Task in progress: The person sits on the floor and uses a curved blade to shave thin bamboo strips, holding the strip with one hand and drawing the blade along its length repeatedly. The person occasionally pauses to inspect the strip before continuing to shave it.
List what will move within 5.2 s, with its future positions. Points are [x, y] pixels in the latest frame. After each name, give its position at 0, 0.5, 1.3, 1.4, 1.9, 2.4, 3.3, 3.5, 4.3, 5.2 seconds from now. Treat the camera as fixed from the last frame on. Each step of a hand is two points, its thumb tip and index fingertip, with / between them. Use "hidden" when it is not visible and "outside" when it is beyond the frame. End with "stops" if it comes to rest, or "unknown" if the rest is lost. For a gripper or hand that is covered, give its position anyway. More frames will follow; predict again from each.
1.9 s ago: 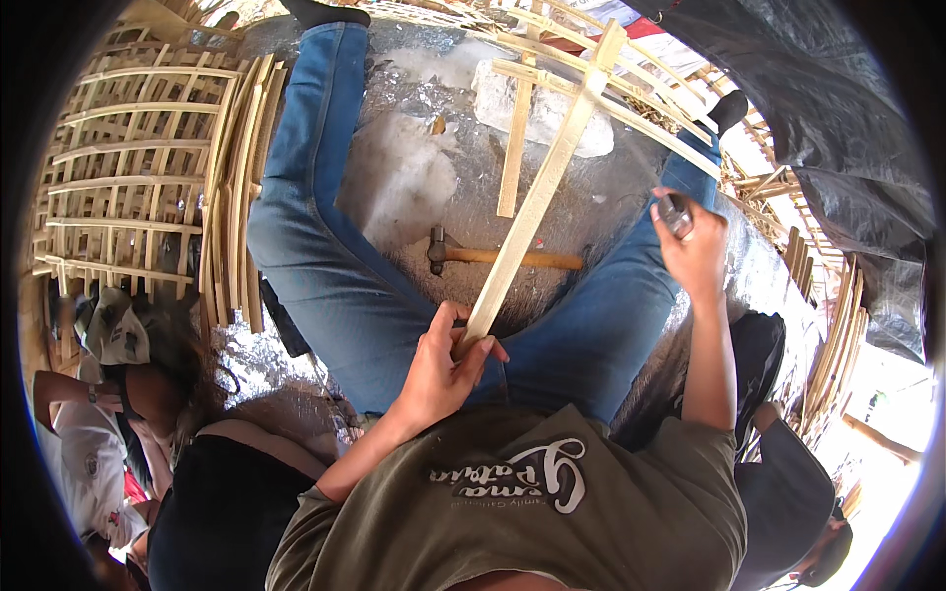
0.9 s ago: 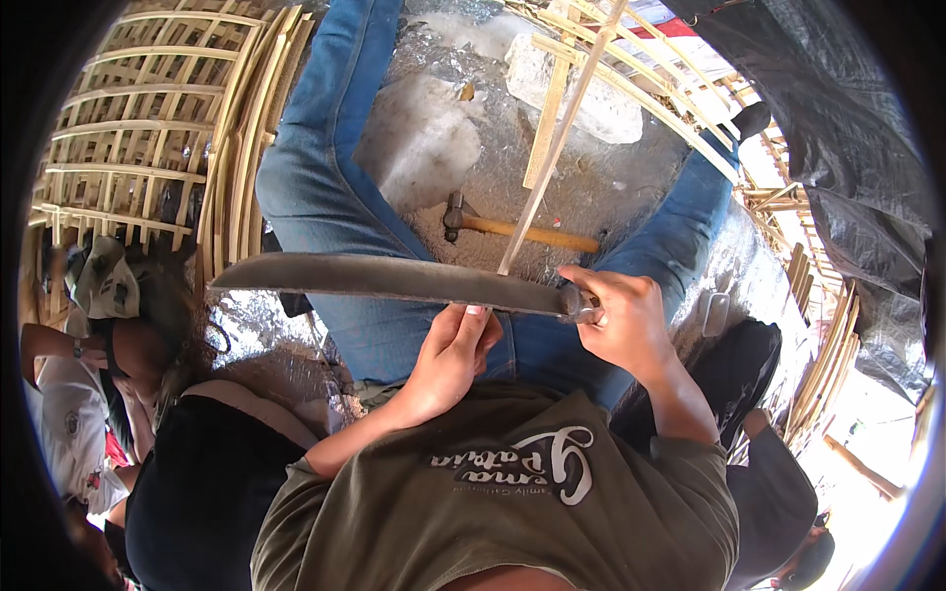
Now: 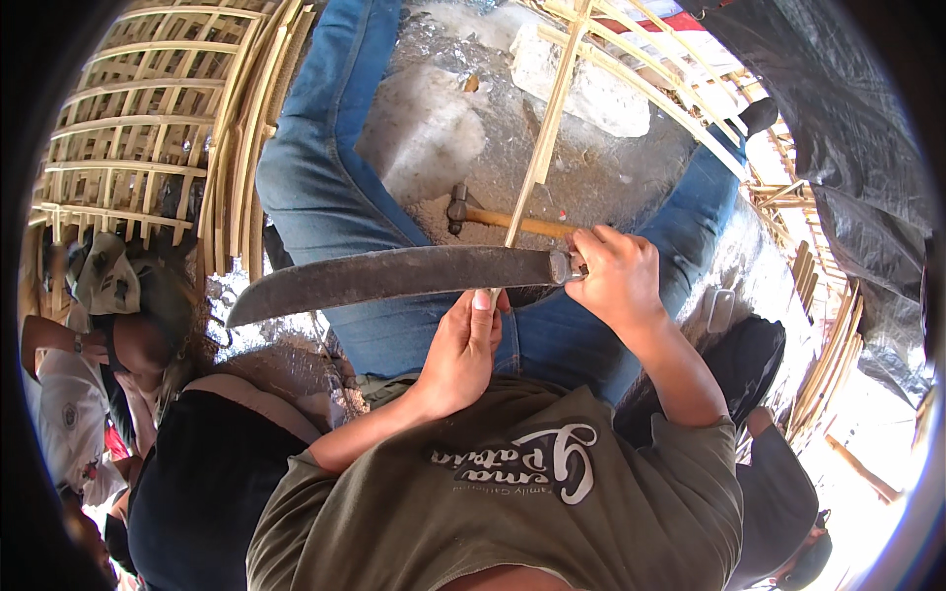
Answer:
curved steel machete: [429, 269] [435, 267] [494, 97] [458, 176] [497, 96] [422, 233] [442, 231] [539, 53] [427, 266] [453, 236]
long thin bamboo strip: [545, 133] [547, 141] [565, 142] [564, 146] [551, 147] [585, 143] [583, 153] [604, 174] [582, 164] [562, 157]
left hand: [484, 288]/[504, 314] [488, 287]/[508, 317] [500, 293]/[519, 315] [499, 292]/[519, 313] [490, 305]/[503, 321] [501, 283]/[509, 281] [502, 308]/[502, 299] [510, 320]/[508, 306] [508, 300]/[516, 308] [503, 311]/[502, 305]
right hand: [573, 270]/[582, 253] [580, 253]/[586, 229] [641, 190]/[640, 177] [611, 222]/[609, 211] [644, 188]/[643, 178] [597, 256]/[587, 230] [613, 236]/[605, 220] [673, 175]/[670, 159] [591, 282]/[586, 261] [612, 228]/[615, 219]

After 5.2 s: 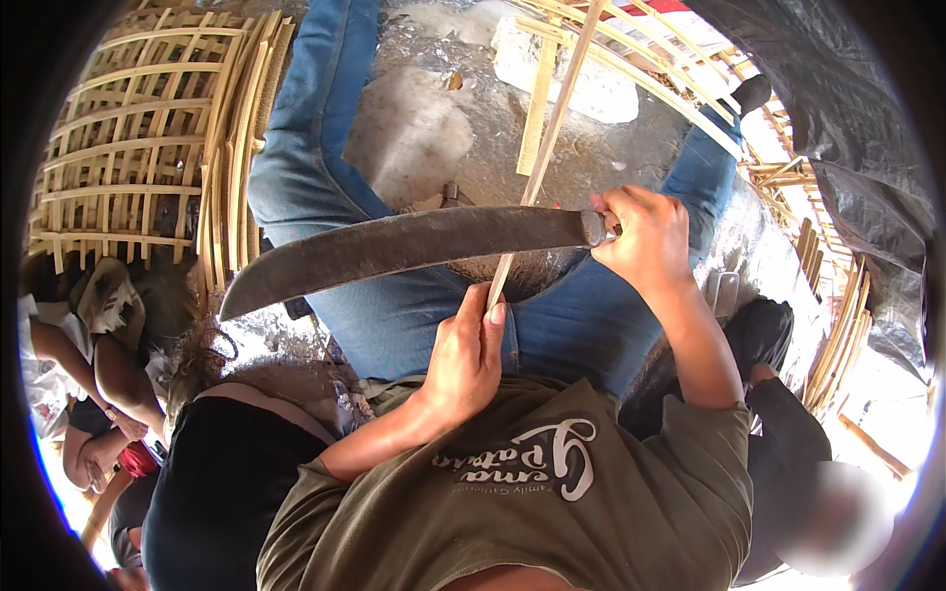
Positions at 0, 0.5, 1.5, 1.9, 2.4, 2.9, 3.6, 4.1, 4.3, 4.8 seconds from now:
curved steel machete: [443, 235] [466, 165] [469, 158] [546, 43] [578, 35] [735, 45] [655, 66] [640, 63] [626, 66] [529, 71]
long thin bamboo strip: [547, 148] [579, 150] [566, 137] [585, 149] [595, 155] [602, 148] [523, 161] [483, 123] [500, 123] [503, 127]
left hand: [498, 307]/[497, 301] [506, 315]/[509, 317] [501, 314]/[502, 310] [507, 324]/[505, 310] [514, 321]/[510, 311] [507, 320]/[513, 317] [495, 269]/[517, 281] [466, 217]/[506, 225] [458, 218]/[506, 236] [491, 246]/[494, 238]
right hand: [604, 216]/[607, 206] [641, 196]/[636, 175] [636, 183]/[641, 169] [702, 139]/[701, 116] [708, 120]/[712, 107] [753, 103]/[762, 96] [675, 162]/[684, 162] [622, 205]/[620, 205] [617, 204]/[617, 204] [588, 209]/[594, 210]

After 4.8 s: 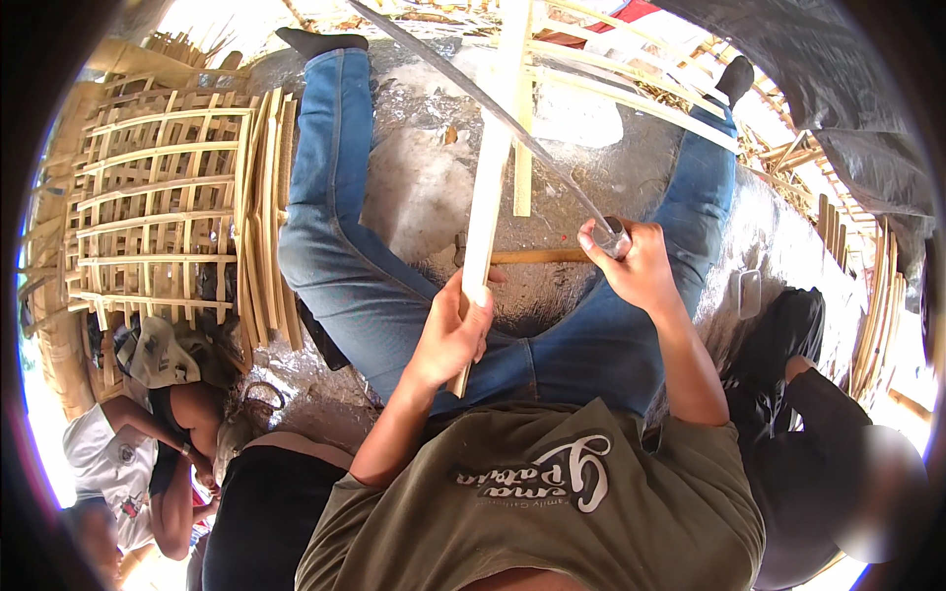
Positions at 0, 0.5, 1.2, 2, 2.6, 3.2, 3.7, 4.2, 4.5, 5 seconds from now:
curved steel machete: [506, 118] [440, 162] [448, 266] [443, 303] [439, 286] [513, 104] [626, 58] [496, 112] [483, 144] [540, 48]
long thin bamboo strip: [489, 177] [478, 181] [533, 181] [526, 198] [514, 192] [554, 202] [561, 193] [565, 192] [564, 196] [572, 195]
left hand: [493, 290]/[499, 280] [478, 288]/[483, 288] [522, 334]/[508, 329] [518, 348]/[514, 321] [518, 341]/[516, 310] [527, 353]/[527, 324] [527, 350]/[528, 320] [537, 344]/[540, 317] [535, 359]/[541, 324] [530, 370]/[543, 330]
right hand: [583, 239]/[591, 239] [575, 242]/[583, 232] [577, 268]/[579, 252] [579, 296]/[580, 277] [571, 254]/[578, 240] [645, 174]/[646, 164] [682, 127]/[687, 123] [635, 197]/[629, 179] [634, 196]/[630, 177] [671, 131]/[674, 117]

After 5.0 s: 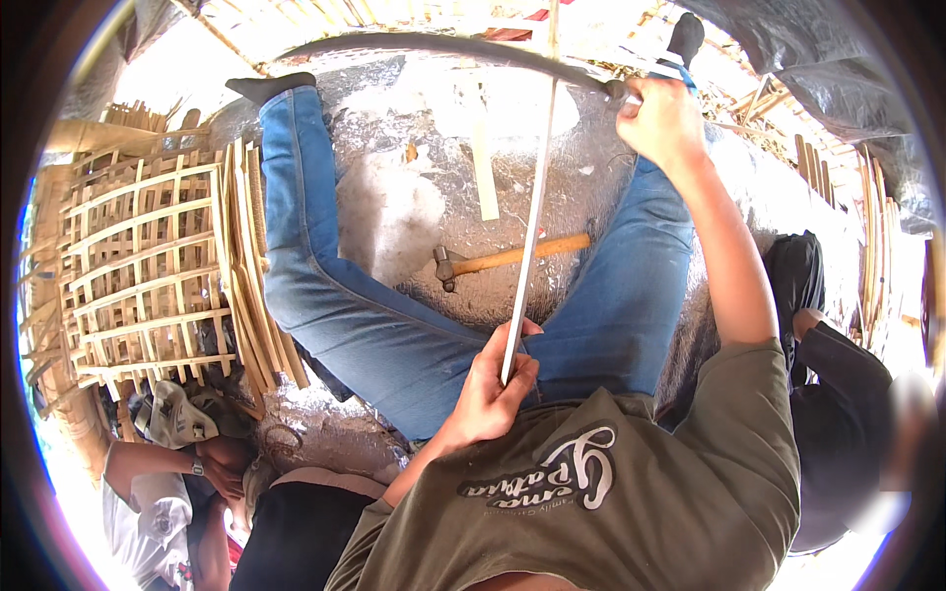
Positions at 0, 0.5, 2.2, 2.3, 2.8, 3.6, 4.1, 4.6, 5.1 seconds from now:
curved steel machete: [480, 49] [654, 26] [601, 174] [615, 164] [627, 153] [713, 70] [450, 134] [425, 202] [441, 209]
long thin bamboo strip: [538, 189] [508, 196] [433, 178] [441, 186] [494, 280] [512, 185] [494, 194] [508, 188] [514, 179]
left hand: [527, 370]/[534, 329] [512, 341]/[521, 311] [507, 246]/[484, 219] [421, 223]/[393, 196] [336, 284]/[334, 257] [425, 314]/[416, 320] [478, 275]/[473, 292] [496, 278]/[495, 300] [496, 282]/[501, 305]
right hand: [627, 104]/[628, 89] [636, 100]/[635, 102] [577, 329]/[554, 302] [593, 319]/[566, 296] [672, 320]/[639, 302] [699, 155]/[693, 136] [571, 211]/[575, 195] [566, 228]/[568, 213] [585, 198]/[585, 181]

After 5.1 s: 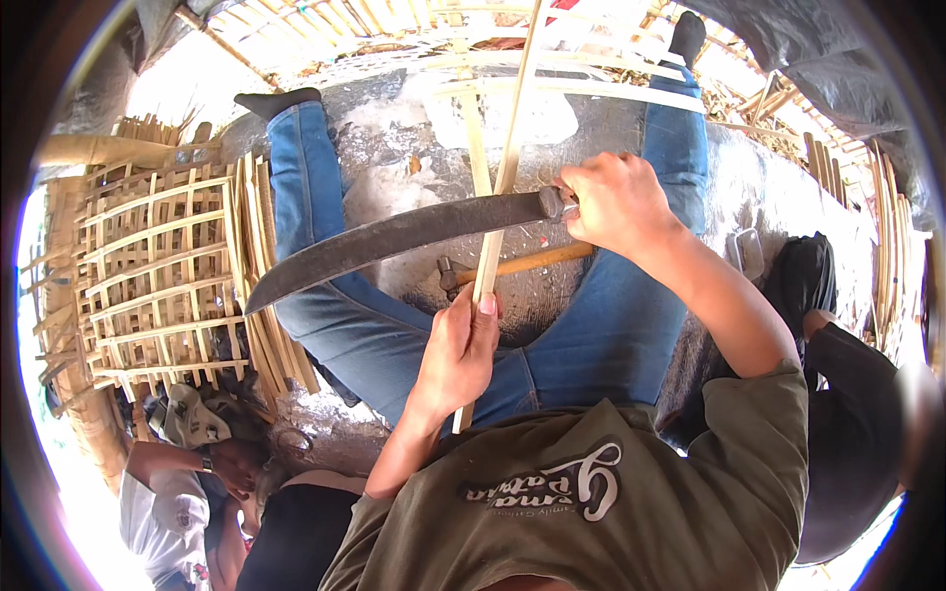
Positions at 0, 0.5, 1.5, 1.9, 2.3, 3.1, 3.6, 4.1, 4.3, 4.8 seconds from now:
curved steel machete: [436, 223] [456, 128] [419, 87] [430, 94] outside [442, 34] outside outside outside outside
long thin bamboo strip: [503, 192] [488, 195] [467, 175] [466, 176] [483, 163] [453, 162] [510, 170] [529, 175] [497, 176] [452, 197]
left hand: [487, 294]/[494, 316] [478, 301]/[477, 322] [462, 302]/[470, 313] [456, 315]/[462, 323] [462, 344]/[468, 346] [449, 330]/[448, 313] [484, 365]/[480, 334] [484, 362]/[495, 340] [469, 352]/[494, 339] [444, 348]/[483, 336]
right hand: [578, 207]/[578, 190] [610, 133]/[606, 119] [590, 112]/[581, 88] [598, 84]/[597, 65] [664, 21]/[662, 3] [581, 69]/[579, 47] [636, 54]/[635, 37] [654, 51]/[659, 42] [643, 57]/[655, 55] [587, 42]/[594, 50]

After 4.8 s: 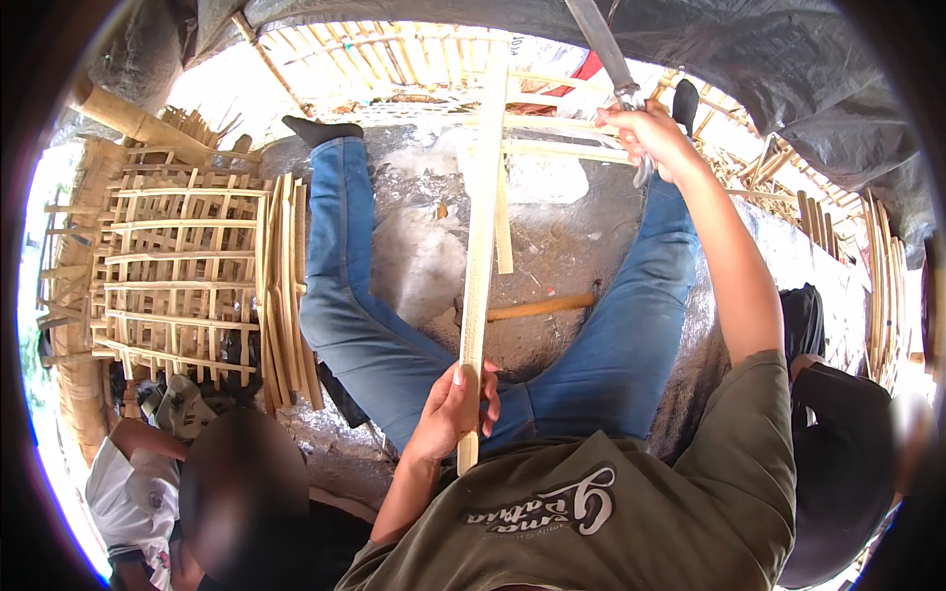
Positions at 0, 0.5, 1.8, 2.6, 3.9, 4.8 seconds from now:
curved steel machete: [597, 35] [571, 76] [498, 181] [526, 156] [486, 255] [609, 99]
long thin bamboo strip: [480, 236] [443, 273] [539, 255] [574, 256] [539, 269] [574, 236]
left hand: [460, 365]/[494, 362] [470, 378]/[456, 350] [510, 394]/[499, 348] [530, 404]/[521, 357] [513, 390]/[510, 362] [517, 396]/[519, 364]
right hand: [602, 113]/[607, 120] [596, 128]/[607, 127] [621, 205]/[621, 188] [655, 185]/[651, 175] [610, 252]/[612, 241] [669, 157]/[670, 151]

